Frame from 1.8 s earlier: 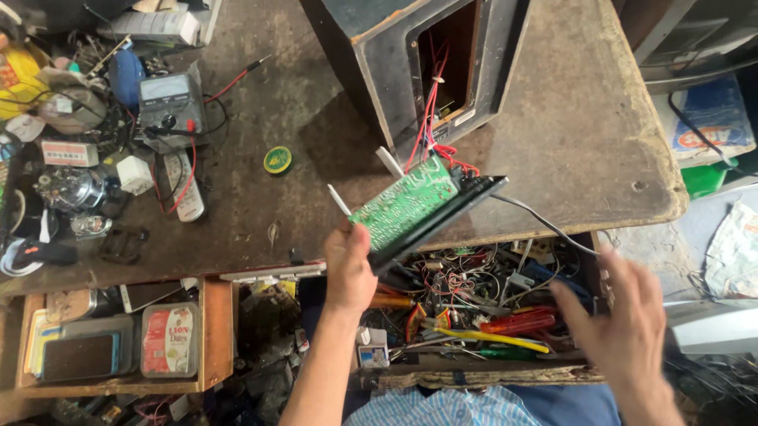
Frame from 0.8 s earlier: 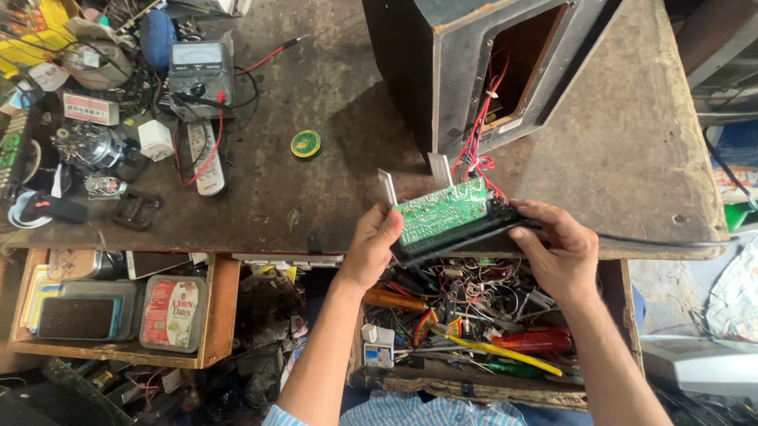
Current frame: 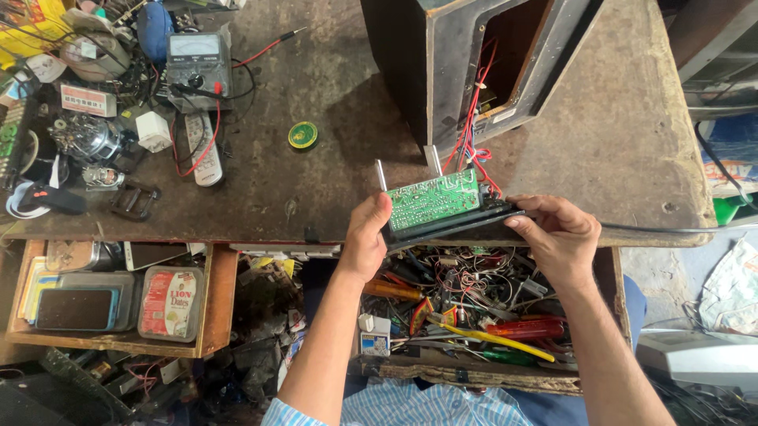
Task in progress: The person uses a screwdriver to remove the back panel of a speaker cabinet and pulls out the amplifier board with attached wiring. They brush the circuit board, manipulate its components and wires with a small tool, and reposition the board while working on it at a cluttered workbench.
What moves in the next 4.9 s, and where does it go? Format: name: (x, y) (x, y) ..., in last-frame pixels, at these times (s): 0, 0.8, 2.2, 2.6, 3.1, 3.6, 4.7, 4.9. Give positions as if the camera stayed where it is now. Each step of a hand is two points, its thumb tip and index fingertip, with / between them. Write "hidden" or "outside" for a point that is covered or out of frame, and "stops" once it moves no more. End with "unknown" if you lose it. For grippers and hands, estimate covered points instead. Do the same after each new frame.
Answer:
thin black soldering iron cord: hidden hidden hidden (545, 351) (439, 331) (429, 302) (472, 264) (468, 272)
left hand: (380, 199)/(403, 200) (367, 389)/(348, 346) (451, 386)/(456, 328) (474, 302)/(475, 300) (380, 261)/(380, 259) (336, 298)/(323, 287) (249, 277)/(232, 279) (269, 278)/(270, 277)
right hand: (510, 219)/(519, 203) (529, 414)/(534, 406) (523, 354)/(504, 359) (747, 372)/(712, 355) outside outside/(739, 316) (479, 232)/(476, 233) (480, 245)/(485, 231)

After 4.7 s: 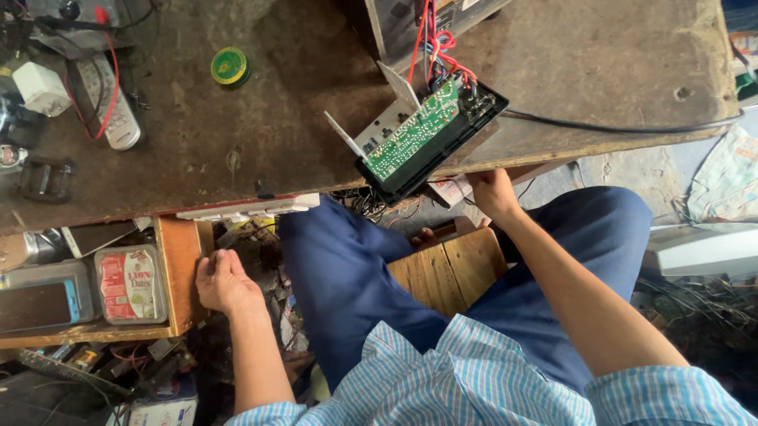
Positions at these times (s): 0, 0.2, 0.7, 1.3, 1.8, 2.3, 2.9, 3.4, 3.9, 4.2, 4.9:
amplifier board with black panel: (424, 136) (424, 136) (424, 136) (424, 136) (424, 136) (424, 136) (420, 136) (417, 142) (414, 131) (385, 134) (403, 111)
thin black soldering iron cord: (456, 193) (453, 202) (452, 207) (449, 213) (462, 213) (464, 212) (487, 199) stops
amplifier power cable: (616, 128) (616, 128) (616, 128) (616, 128) (616, 128) (616, 128) (616, 128) (616, 128) (515, 149) (529, 170) (607, 68)
left hand: (216, 242)/(198, 246) (235, 240)/(237, 238) (227, 239)/(245, 247) (226, 217)/(241, 230) (250, 258)/(265, 244) (282, 249)/(270, 236) (403, 239)/(359, 193) (368, 199)/(355, 181) (399, 173)/(365, 146) (345, 177)/(350, 160) (352, 138)/(392, 153)
right hand: (461, 156)/(458, 157) (462, 170)/(467, 154) (468, 200)/(467, 193) (464, 203)/(464, 197) (469, 206)/(470, 201) (499, 221)/(497, 209) (522, 136)/(522, 96) (526, 139)/(522, 114) (521, 162)/(528, 150) (611, 195)/(536, 194) outside

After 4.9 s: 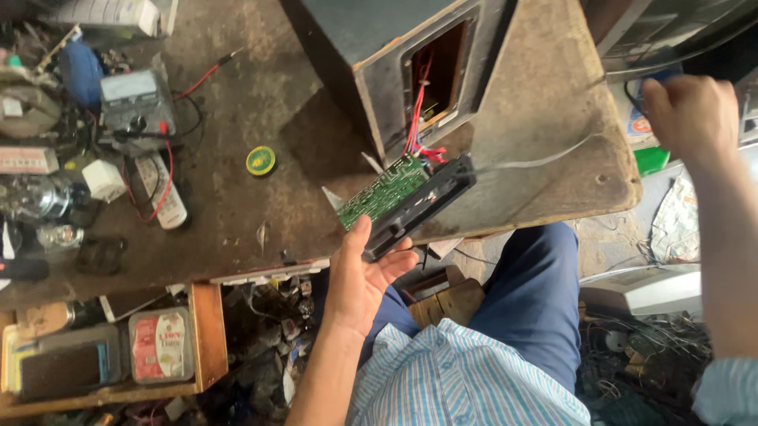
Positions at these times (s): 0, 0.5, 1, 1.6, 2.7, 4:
amplifier board with black panel: (400, 201) (401, 196) (392, 186) (397, 205) (406, 208) (420, 229)
wooden tool drawer: hidden hidden (457, 256) (472, 283) stops
amplifier power cable: (551, 157) (573, 189) stops
red-handled screwdriver: hidden hidden hidden (493, 290) (468, 254) (513, 273)
left hand: (361, 220)/(391, 227) (351, 213)/(401, 229) (361, 209)/(388, 229) (365, 237)/(385, 236) (375, 246)/(374, 231) (416, 271)/(402, 236)
right hand: (641, 74)/(656, 98) (460, 277)/(455, 248) (443, 264)/(436, 241) (531, 329)/(522, 314) (458, 303)/(446, 288) (454, 306)/(450, 289)

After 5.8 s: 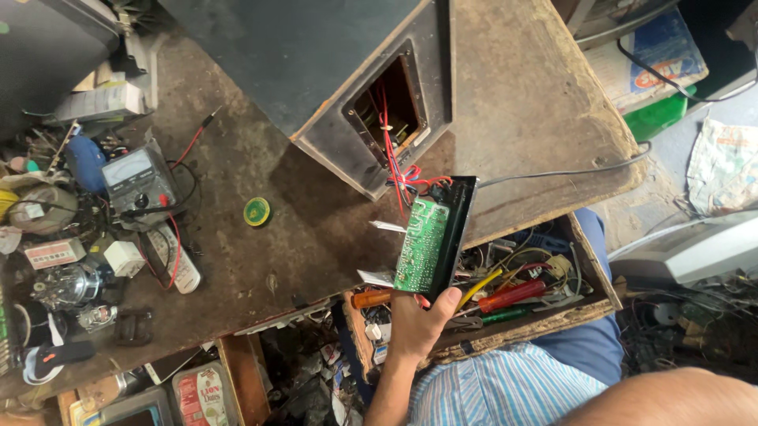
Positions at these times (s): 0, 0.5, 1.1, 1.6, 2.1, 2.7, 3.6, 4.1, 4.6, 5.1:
amplifier board with black panel: (431, 243) (430, 243) (419, 253) (394, 253) (397, 252) (393, 249) (420, 239) stops
metal tweezers: hidden hidden (496, 206) (485, 232) (509, 218) (478, 247) (482, 228) (476, 237) (456, 251) (452, 255)
left hand: (455, 292)/(444, 271) (455, 291)/(448, 267) (432, 314)/(428, 284) (403, 321)/(381, 265) (397, 272)/(386, 260) (401, 266)/(391, 253) (427, 263)/(417, 244) (433, 261)/(424, 248) stops

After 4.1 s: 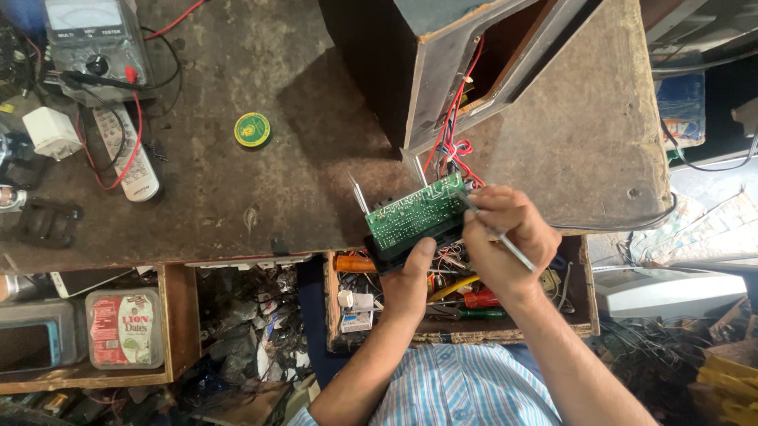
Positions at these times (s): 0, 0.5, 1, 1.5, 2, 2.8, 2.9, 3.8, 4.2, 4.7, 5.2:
metal tweezers: (500, 234) (478, 243) (472, 246) (476, 261) (451, 262) (492, 242) (500, 236) (537, 252) (506, 283) (503, 263) (509, 278)
left hand: (427, 244)/(417, 227) (425, 246)/(419, 231) (429, 246)/(418, 229) (436, 240)/(412, 225) (437, 244)/(400, 223) (438, 247)/(415, 222) (437, 249)/(412, 223) (424, 251)/(384, 196) (429, 240)/(383, 182) (431, 242)/(383, 186) (432, 243)/(382, 188)
right hand: (473, 210)/(489, 223) (456, 225)/(470, 235) (447, 227)/(462, 235) (445, 247)/(464, 252) (424, 248)/(442, 253) (471, 226)/(484, 234) (475, 222)/(488, 232) (515, 243)/(530, 250) (481, 265)/(499, 272) (475, 257)/(490, 264) (480, 264)/(493, 270)

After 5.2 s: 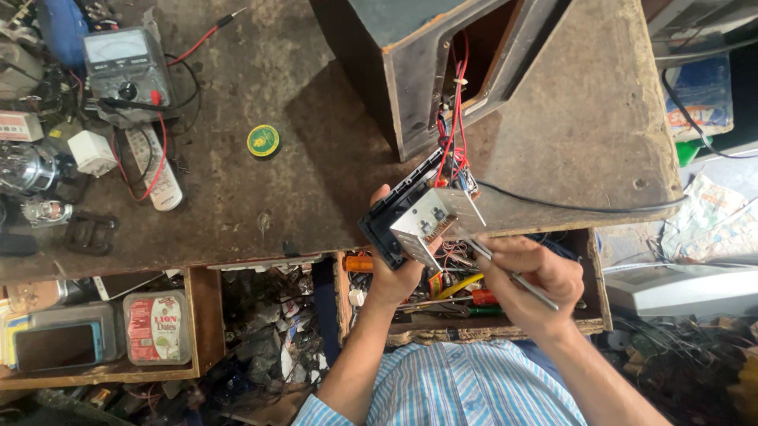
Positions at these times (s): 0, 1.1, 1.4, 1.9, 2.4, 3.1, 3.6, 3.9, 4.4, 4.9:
amplifier board with black panel: (422, 215) (445, 215) (456, 216) (453, 218) (454, 220) (451, 229) (442, 226) (448, 224) (451, 222) (431, 232)
metal tweezers: (513, 273) (598, 253) (601, 247) (532, 171) (521, 168) (486, 190) (472, 191) (477, 195) (478, 197) (556, 241)
left hand: (438, 241)/(387, 190) (449, 246)/(447, 231) (459, 240)/(471, 239) (458, 238)/(465, 242) (459, 237)/(465, 244) (454, 268)/(423, 232) (445, 270)/(408, 223) (448, 267)/(419, 223) (449, 263)/(426, 226) (437, 258)/(424, 233)
right hand: (484, 260)/(496, 266) (584, 246)/(596, 250) (585, 244)/(601, 242) (507, 176)/(519, 171) (504, 168)/(511, 163) (482, 223)/(470, 177) (470, 224)/(453, 181) (472, 227)/(458, 181) (474, 221)/(468, 181) (513, 244)/(520, 232)

